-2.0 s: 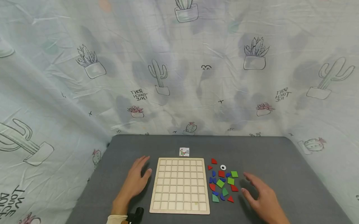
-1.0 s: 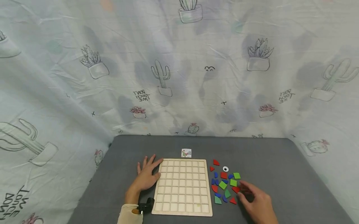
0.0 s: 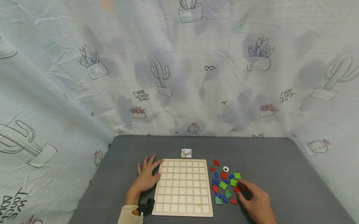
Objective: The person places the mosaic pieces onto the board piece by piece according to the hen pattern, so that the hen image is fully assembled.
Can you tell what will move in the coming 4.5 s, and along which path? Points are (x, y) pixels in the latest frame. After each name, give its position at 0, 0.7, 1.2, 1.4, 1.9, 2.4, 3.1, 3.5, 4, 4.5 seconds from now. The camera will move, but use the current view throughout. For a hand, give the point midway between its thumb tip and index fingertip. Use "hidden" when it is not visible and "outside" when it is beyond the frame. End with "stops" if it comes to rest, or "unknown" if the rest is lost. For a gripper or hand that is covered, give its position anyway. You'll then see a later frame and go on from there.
red quarter-circle mosaic piece: (237, 190) (234, 186) (205, 172) (194, 169) (175, 167) (170, 168) stops
right hand: (237, 190) (234, 186) (205, 173) (193, 169) (174, 166) (167, 167) (166, 169) (166, 169) (169, 169) (199, 167)

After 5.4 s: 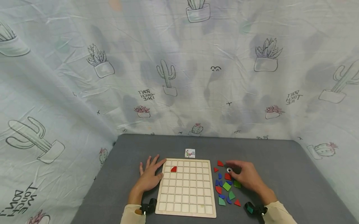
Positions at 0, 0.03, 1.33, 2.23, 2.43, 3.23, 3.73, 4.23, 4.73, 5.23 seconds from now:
round white eye mosaic piece: (229, 170) (229, 170) (224, 168) (185, 172) (179, 172) (173, 175) stops
right hand: (226, 169) (227, 169) (223, 168) (183, 172) (177, 173) (168, 176) (169, 176) (175, 176) (202, 186) (234, 201)

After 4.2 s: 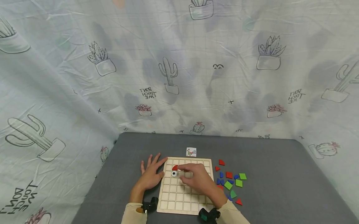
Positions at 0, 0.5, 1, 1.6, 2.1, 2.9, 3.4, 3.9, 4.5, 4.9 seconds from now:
red triangle mosaic piece: (239, 202) (239, 202) (239, 202) (239, 202) (239, 202) (225, 186) (199, 173) (179, 168) (169, 178) (168, 178)
right hand: (177, 175) (204, 185) (236, 200) (237, 203) (237, 204) (223, 187) (197, 173) (177, 169) (165, 173) (161, 177)

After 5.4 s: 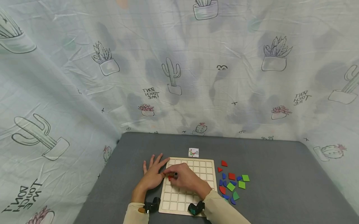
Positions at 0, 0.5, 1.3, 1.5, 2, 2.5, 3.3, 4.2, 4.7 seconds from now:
right hand: (163, 178) (164, 174) (164, 173) (164, 175) (168, 171) (166, 173) (210, 177) (248, 175) (245, 177)

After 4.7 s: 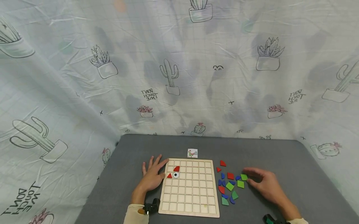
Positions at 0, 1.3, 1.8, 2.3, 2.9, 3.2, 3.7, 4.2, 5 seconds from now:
light green square mosaic piece: (244, 177) (219, 174) (200, 174) (185, 177) (177, 180) stops
right hand: (244, 177) (219, 175) (200, 174) (185, 177) (175, 181) (173, 182) (173, 182) (186, 186) (238, 186)

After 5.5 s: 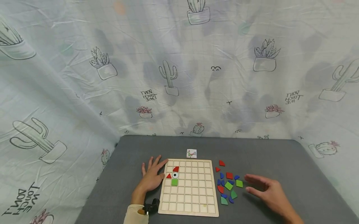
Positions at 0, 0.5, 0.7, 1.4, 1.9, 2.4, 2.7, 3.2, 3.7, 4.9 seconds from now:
light green square mosaic piece: (240, 184) (240, 184) (239, 183) (231, 181) (202, 183) (183, 183) (177, 187) (174, 189) stops
right hand: (245, 184) (239, 183) (239, 184) (231, 182) (202, 184) (183, 184) (175, 188) (171, 191) (170, 189) (236, 201)

